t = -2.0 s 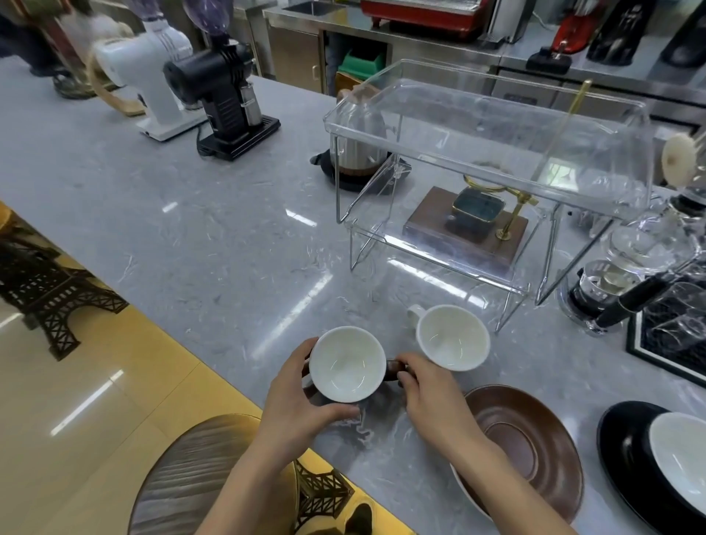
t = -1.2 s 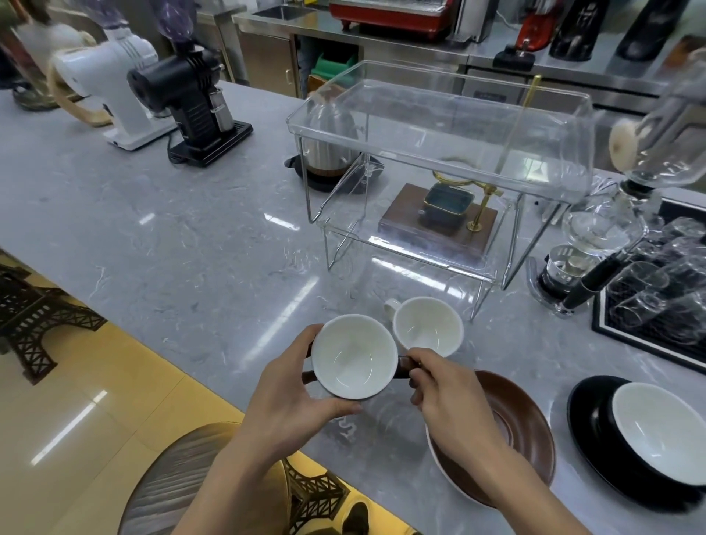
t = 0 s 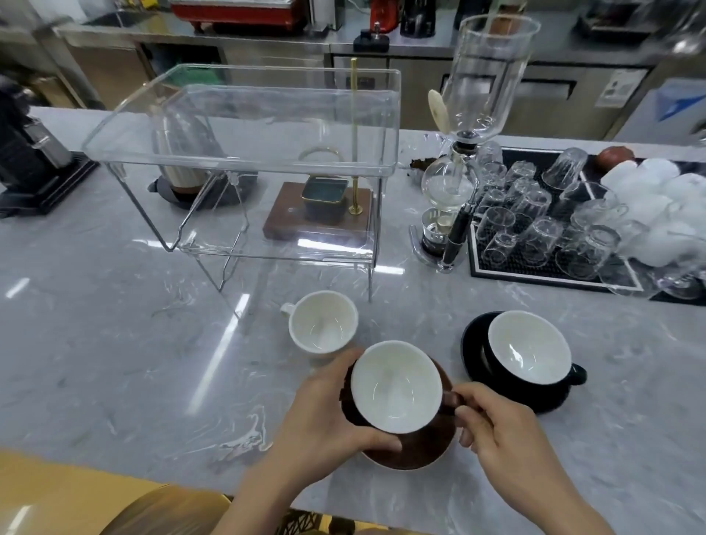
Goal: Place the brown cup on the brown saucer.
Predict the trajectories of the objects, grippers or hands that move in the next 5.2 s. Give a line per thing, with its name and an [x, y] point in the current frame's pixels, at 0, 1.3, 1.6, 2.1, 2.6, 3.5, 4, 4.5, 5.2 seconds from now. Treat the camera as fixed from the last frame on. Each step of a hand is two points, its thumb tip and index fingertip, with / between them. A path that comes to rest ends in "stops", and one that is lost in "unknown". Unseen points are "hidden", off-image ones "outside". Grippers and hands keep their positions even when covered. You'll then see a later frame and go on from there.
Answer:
brown cup with white interior: [396, 387] [405, 393] [404, 393] [404, 394] [405, 392] [308, 382] [237, 397] [214, 396] [216, 390]
brown saucer: [408, 443] [408, 443] [408, 443] [402, 449] [402, 449] [314, 441] [251, 451] [233, 445] [243, 438]
left hand: [405, 454]/[390, 358] [401, 445]/[371, 360] [363, 398]/[353, 377] [362, 398]/[348, 387] [362, 397]/[346, 381] [263, 400]/[246, 383] [196, 413]/[179, 403] [179, 400]/[168, 396] [185, 396]/[175, 393]
right hand: [462, 412]/[440, 400] [461, 415]/[452, 398] [460, 400]/[460, 390] [446, 399]/[455, 383] [445, 396]/[458, 382] [353, 371]/[364, 358] [283, 386]/[298, 378] [258, 391]/[277, 388] [256, 388]/[282, 379]

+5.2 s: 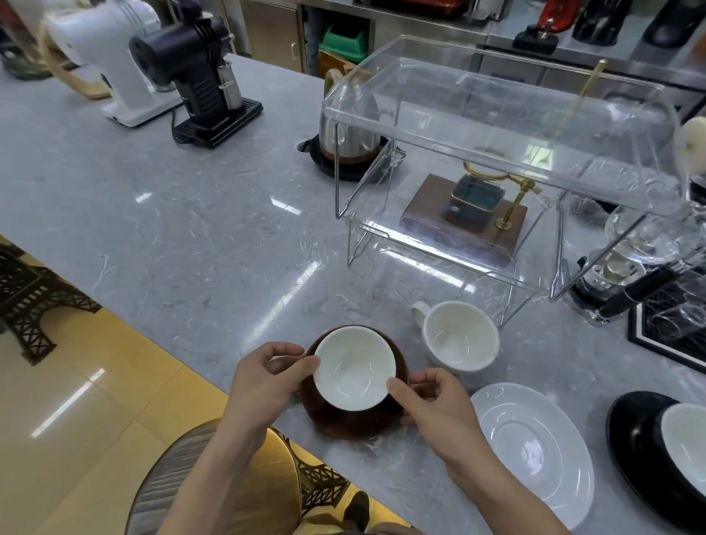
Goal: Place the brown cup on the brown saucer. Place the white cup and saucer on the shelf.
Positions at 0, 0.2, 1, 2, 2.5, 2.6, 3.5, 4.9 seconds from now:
brown cup with white interior: [355, 370] [355, 369] [373, 376] stops
brown saucer: [353, 419] [353, 420] [373, 422] stops
white cup: [460, 336] [460, 336] [460, 336] [457, 336] [457, 335] [461, 335] [548, 410] [543, 451]
left hand: [316, 360]/[305, 353] [316, 359]/[305, 352] [391, 329]/[389, 314] [423, 316]/[435, 304] [417, 311]/[433, 303] [416, 308]/[434, 301] [493, 369]/[516, 363] [485, 418]/[500, 403]
right hand: [386, 380]/[406, 378] [386, 378]/[406, 376] [487, 388]/[489, 376] [447, 370]/[480, 306] [444, 366]/[500, 298] [446, 366]/[502, 300] [543, 468]/[591, 373] [541, 514]/[594, 417]

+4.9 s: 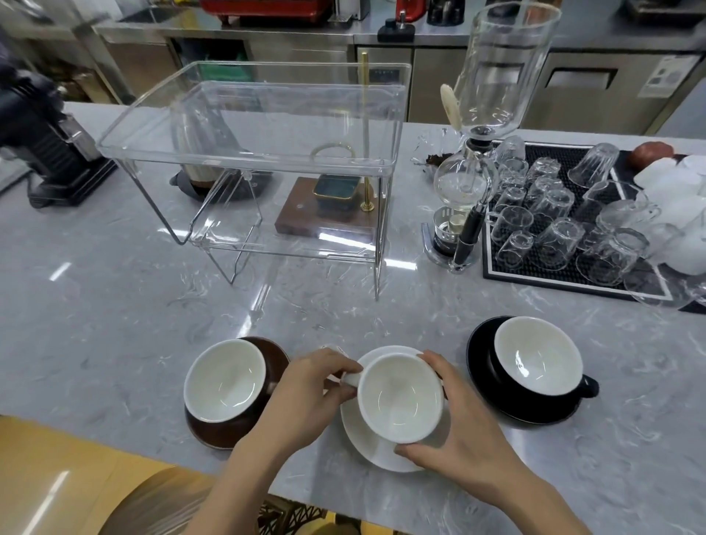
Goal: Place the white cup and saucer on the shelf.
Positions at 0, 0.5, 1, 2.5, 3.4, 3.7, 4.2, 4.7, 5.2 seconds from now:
white cup: [400, 397] [400, 397] [400, 397] [400, 398] [394, 375] [387, 365] [362, 348] [317, 330] [269, 280]
white saucer: [377, 443] [377, 443] [377, 443] [400, 450] [395, 429] [389, 420] [366, 407] [326, 392] [277, 341]
left hand: [354, 385]/[364, 368] [351, 407]/[344, 371] [355, 414]/[336, 393] [372, 415]/[354, 404] [364, 393]/[346, 382] [355, 385]/[337, 373] [326, 373]/[310, 358] [279, 363]/[267, 341] [229, 301]/[220, 296]
right hand: [397, 452]/[413, 354] [406, 455]/[433, 354] [446, 412]/[454, 380] [435, 406]/[438, 396] [431, 380]/[439, 370] [426, 372]/[429, 357] [398, 358]/[407, 337] [363, 344]/[370, 314] [312, 285]/[316, 276]

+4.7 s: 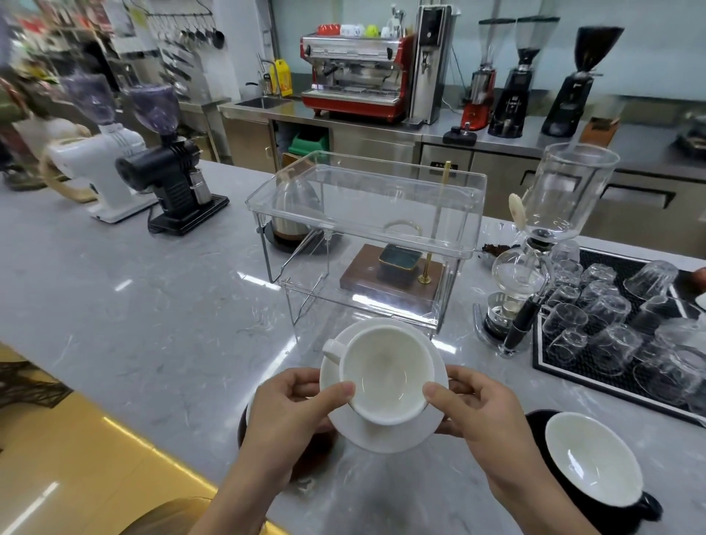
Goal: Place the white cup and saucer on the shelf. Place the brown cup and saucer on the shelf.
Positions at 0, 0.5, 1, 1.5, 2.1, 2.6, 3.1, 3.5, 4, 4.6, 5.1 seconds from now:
white cup: [386, 374] [352, 323] [348, 277] [364, 247] [372, 243] stops
white saucer: [384, 435] [347, 377] [342, 321] [354, 282] [361, 274] stops
left hand: [356, 394]/[336, 376] [315, 334]/[306, 329] [315, 283]/[311, 291] [336, 249]/[333, 256] [349, 239]/[344, 238] [351, 239]/[348, 242] [350, 238]/[344, 239] [347, 230]/[335, 250] [330, 270]/[322, 255] [290, 369]/[285, 350] [266, 401]/[263, 387]
right hand: [427, 395]/[430, 371] [386, 334]/[388, 328] [375, 282]/[374, 294] [385, 247]/[383, 266] [391, 238]/[397, 241] [399, 245]/[402, 248] [392, 239]/[399, 241] [399, 240]/[398, 245] [362, 265]/[380, 239] [307, 367]/[318, 331] [293, 427]/[309, 374]

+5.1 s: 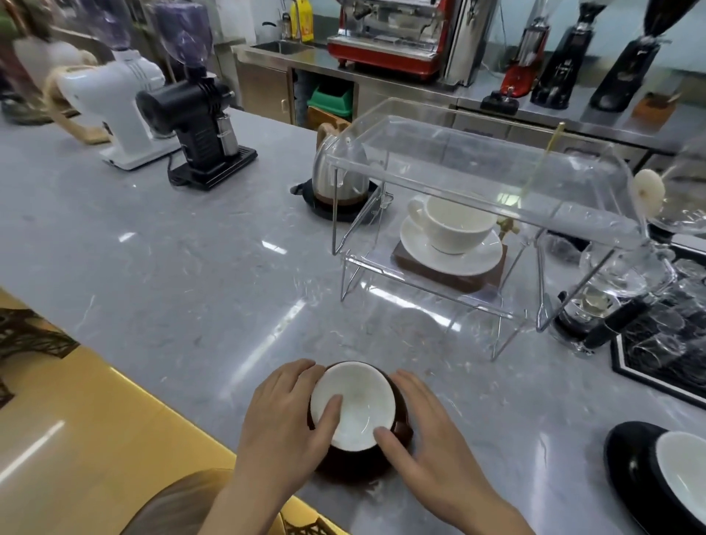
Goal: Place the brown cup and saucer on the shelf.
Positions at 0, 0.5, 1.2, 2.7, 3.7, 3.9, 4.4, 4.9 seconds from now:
brown cup with white interior: [353, 407] [353, 407] [353, 407] [355, 407] [377, 337] [379, 318] [387, 255] [407, 192]
brown saucer: [354, 463] [354, 463] [354, 463] [351, 463] [369, 399] [371, 382] [380, 326] [398, 261]
left hand: [337, 398]/[327, 377] [316, 407]/[300, 382] [315, 407]/[300, 375] [313, 407]/[297, 376] [323, 332]/[317, 317] [334, 310]/[321, 298] [325, 235]/[332, 244] [343, 146]/[345, 170]
right hand: [374, 432]/[387, 370] [382, 432]/[404, 376] [387, 421]/[405, 380] [387, 415]/[406, 381] [421, 350]/[421, 327] [427, 328]/[429, 306] [449, 257]/[457, 234] [481, 179]/[487, 167]

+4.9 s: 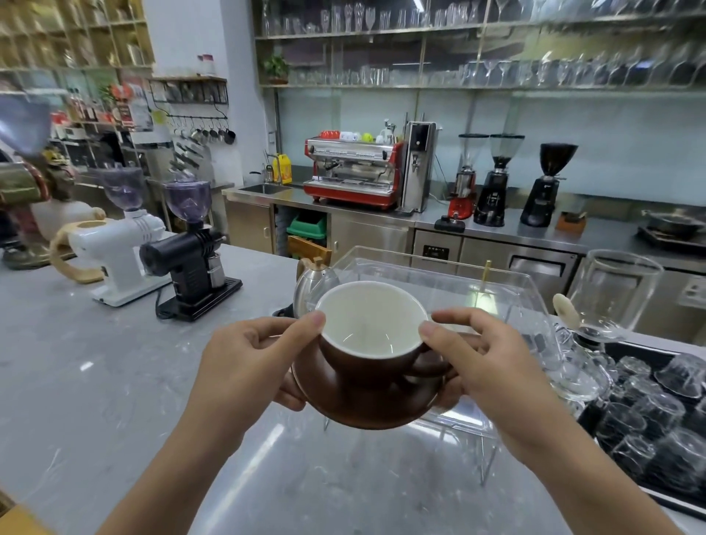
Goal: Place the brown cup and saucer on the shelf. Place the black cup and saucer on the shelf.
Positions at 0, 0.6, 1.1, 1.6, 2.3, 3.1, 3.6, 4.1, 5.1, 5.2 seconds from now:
brown cup with white interior: [372, 333] [386, 260] [385, 233] [376, 243] [380, 254] stops
brown saucer: [367, 402] [386, 305] [384, 267] [376, 275] [379, 285] stops
left hand: [320, 316]/[322, 324] [346, 244]/[345, 268] [355, 218]/[344, 237] [347, 229]/[338, 240] [350, 240]/[341, 250] [354, 238]/[340, 253] [354, 236]/[341, 249] [337, 213]/[340, 232] [624, 409]/[603, 376] [664, 445]/[642, 402]
right hand: [423, 327]/[428, 314] [425, 246]/[434, 249] [417, 225]/[425, 232] [403, 240]/[413, 245] [408, 251]/[412, 262] [412, 249]/[410, 269] [416, 248]/[414, 266] [444, 245]/[450, 234] [680, 427]/[662, 374] outside/[702, 407]

